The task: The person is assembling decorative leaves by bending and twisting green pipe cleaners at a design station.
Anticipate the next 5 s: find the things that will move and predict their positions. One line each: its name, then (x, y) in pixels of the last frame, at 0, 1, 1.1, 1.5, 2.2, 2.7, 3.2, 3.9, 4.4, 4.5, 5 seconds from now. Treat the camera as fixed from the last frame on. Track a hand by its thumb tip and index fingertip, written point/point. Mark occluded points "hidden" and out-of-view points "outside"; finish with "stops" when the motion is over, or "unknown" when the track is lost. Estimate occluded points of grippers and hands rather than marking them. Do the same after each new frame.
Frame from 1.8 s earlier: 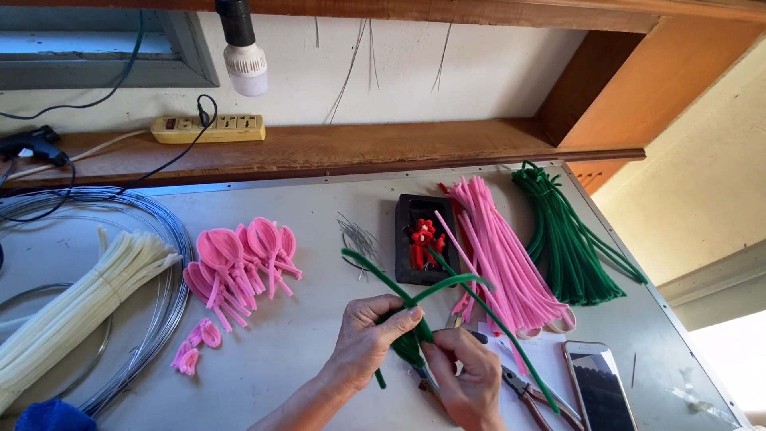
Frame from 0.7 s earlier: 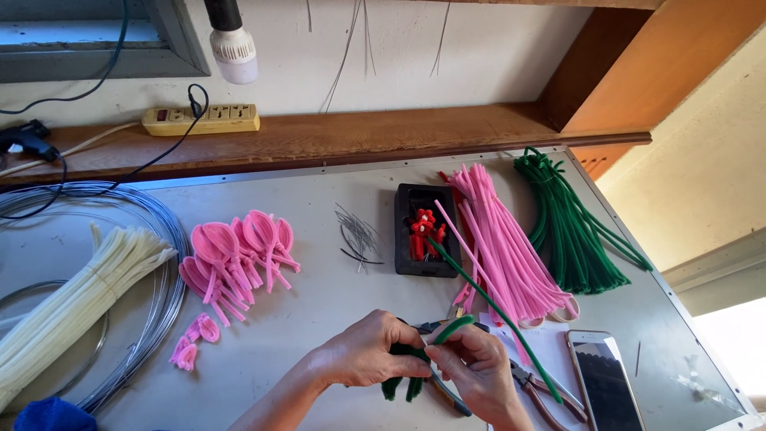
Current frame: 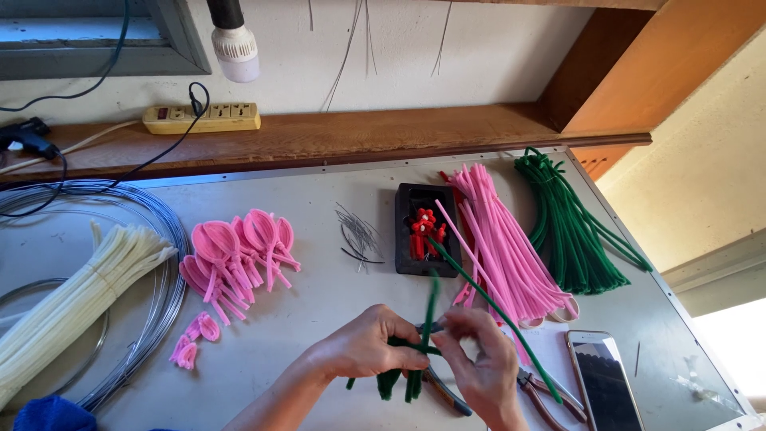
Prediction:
green pipe cleaner leaf: (405, 359) (420, 349) (428, 350) (393, 370) (426, 351) (398, 375) (432, 349) (420, 328) (411, 328) stops
left hand: (423, 362)/(394, 360) (431, 354)/(404, 355) (437, 356)/(410, 354) (421, 369)/(409, 372) (424, 352)/(412, 362) (426, 382)/(420, 385) (435, 357)/(411, 355) (431, 319)/(432, 318) (420, 305)/(419, 304) (414, 298)/(413, 299) (410, 290)/(410, 287)
right hand: (436, 335)/(445, 317) (433, 344)/(429, 342) (438, 341)/(434, 344) (434, 369)/(421, 349) (433, 342)/(437, 352) (438, 367)/(429, 340) (436, 348)/(431, 341) (448, 332)/(439, 302) (433, 331)/(430, 319) (425, 335)/(427, 317) (425, 332)/(425, 314)

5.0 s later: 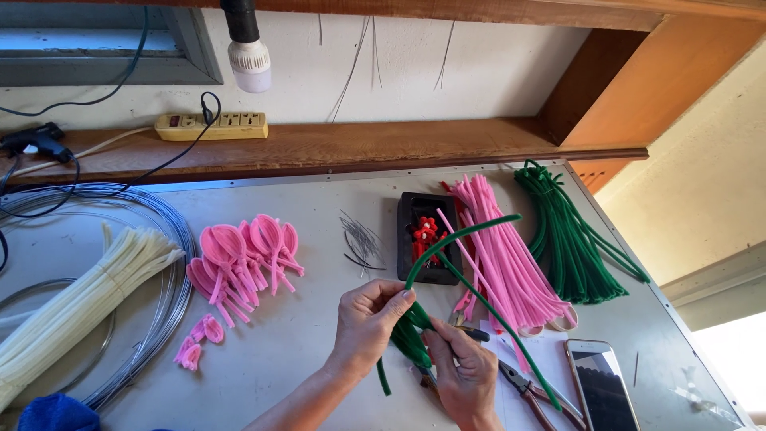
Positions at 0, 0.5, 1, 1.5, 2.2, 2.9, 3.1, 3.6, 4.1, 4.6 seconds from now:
green pipe cleaner leaf: (412, 328) (403, 329) (422, 312) (418, 319) (415, 315) (412, 326) (418, 312) (420, 305) (411, 312) (407, 316)
left hand: (412, 294)/(412, 292) (413, 302)/(415, 309) (421, 310)/(421, 302) (421, 308)/(426, 303) (421, 322)/(426, 292) (424, 317)/(425, 316) (422, 336)/(422, 285) (432, 315)/(432, 306) (411, 296)/(413, 295) (411, 297)/(413, 297)
right hand: (427, 336)/(427, 319) (418, 343)/(414, 338) (439, 323)/(435, 317) (432, 329)/(431, 327) (430, 330)/(426, 327) (425, 334)/(420, 326) (437, 324)/(433, 321) (440, 318)/(433, 313) (428, 322)/(425, 323) (426, 325)/(421, 324)

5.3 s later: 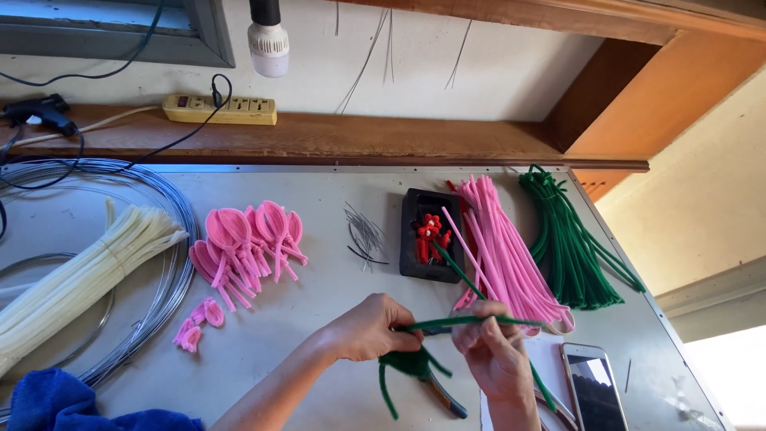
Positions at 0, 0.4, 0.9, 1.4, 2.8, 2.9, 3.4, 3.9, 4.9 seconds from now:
green pipe cleaner leaf: (408, 356) (411, 302) (413, 289) (424, 302) (428, 302) (428, 302) (428, 303) (429, 336) (426, 339)
left hand: (416, 346)/(417, 348) (413, 286)/(415, 280) (405, 277)/(409, 270) (420, 303)/(420, 294) (442, 330)/(444, 331) (444, 331)/(448, 335) (450, 336)/(445, 340) (423, 355)/(419, 358) (427, 305)/(442, 314)
right hand: (487, 322)/(474, 315) (479, 313)/(481, 298) (441, 316)/(433, 319) (460, 309)/(458, 303) (456, 323)/(452, 314) (456, 323)/(454, 316) (457, 326)/(457, 323) (436, 352)/(425, 332) (421, 368)/(422, 372)

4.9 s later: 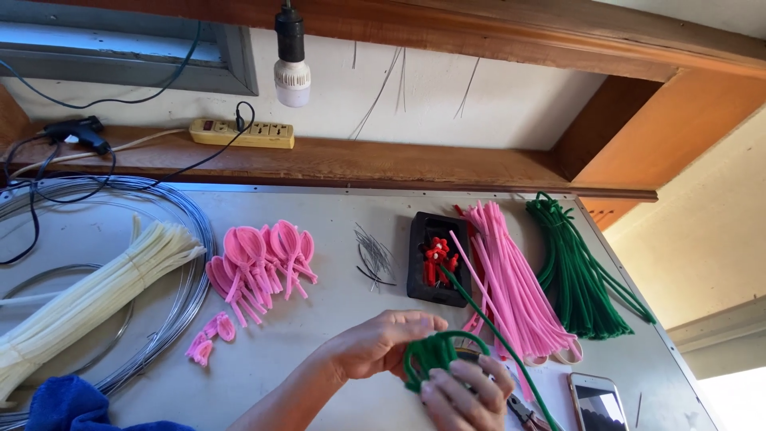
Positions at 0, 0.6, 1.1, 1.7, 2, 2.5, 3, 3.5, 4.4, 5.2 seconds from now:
green pipe cleaner leaf: (431, 356) (415, 313) (405, 318) (422, 332) (428, 340) (422, 341) (409, 326) (421, 351) (411, 395) (408, 430)
single green pipe cleaner: (503, 342) (503, 342) (503, 342) (503, 342) (503, 342) (503, 342) (511, 338) (489, 335) (493, 353) (441, 383)
left hand: (433, 323)/(447, 332) (403, 312)/(415, 268) (408, 308)/(416, 295) (434, 343)/(443, 320) (438, 345)/(442, 329) (428, 324)/(432, 307) (415, 298)/(418, 309) (433, 329)/(439, 300) (434, 378)/(453, 376) (441, 412)/(450, 423)
right hand: (426, 384)/(426, 388) (417, 357)/(420, 361) (471, 352)/(488, 315) (441, 334)/(435, 334) (444, 342)/(439, 339) (434, 346)/(431, 344) (484, 330)/(495, 320) (498, 330)/(489, 325) (493, 347)/(478, 307) (462, 401)/(454, 405)

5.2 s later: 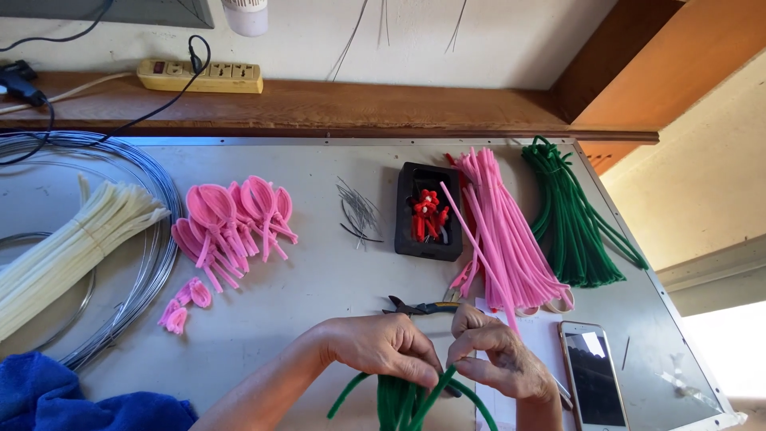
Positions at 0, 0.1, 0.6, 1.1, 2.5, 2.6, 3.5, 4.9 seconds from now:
green pipe cleaner leaf: (400, 395) (400, 398) (405, 388) (409, 313) (411, 328) (412, 328) (417, 320) (405, 310)
single green pipe cleaner: (432, 397) (431, 395) (436, 346) (383, 241) (397, 239) (398, 239) (423, 252) (391, 230)
left hand: (434, 376)/(443, 384) (430, 387)/(443, 386) (441, 378)/(433, 379) (424, 277)/(423, 288) (435, 294)/(424, 307) (432, 289)/(398, 305) (423, 305)/(428, 284) (419, 282)/(424, 270)
right hand: (455, 364)/(448, 368) (448, 362)/(442, 366) (445, 334)/(442, 305) (437, 320)/(442, 296) (430, 313)/(431, 317) (430, 312)/(429, 314) (435, 310)/(433, 309) (431, 322)/(424, 307)

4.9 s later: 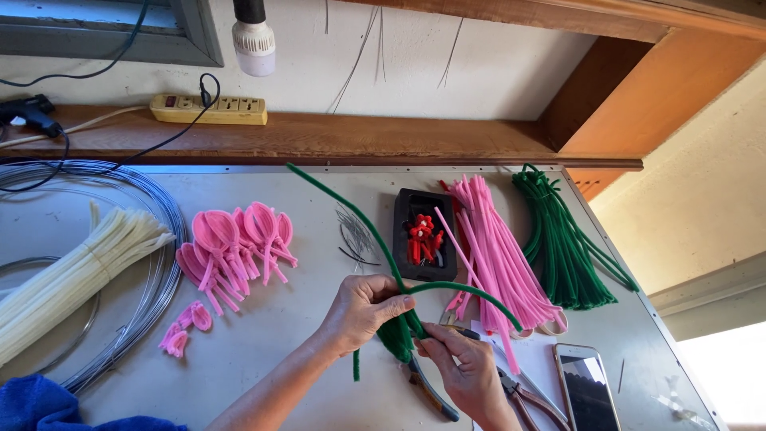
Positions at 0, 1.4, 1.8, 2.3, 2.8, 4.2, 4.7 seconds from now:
green pipe cleaner leaf: (400, 330) (402, 388) (411, 368) (398, 326) (396, 360) (386, 397) (405, 362)
single green pipe cleaner: (385, 251) (434, 339) (459, 318) hidden hidden (421, 337) hidden
left hand: (413, 302)/(418, 291) (434, 370)/(452, 305) (436, 348)/(439, 306) (411, 297)/(411, 287) (423, 337)/(422, 339) (416, 379)/(461, 307) (430, 346)/(432, 276)
right hand: (425, 342)/(419, 327) (436, 350)/(429, 334) (438, 345)/(434, 328) (416, 320)/(414, 317) (441, 348)/(440, 334) (418, 380)/(410, 357) (430, 331)/(424, 324)

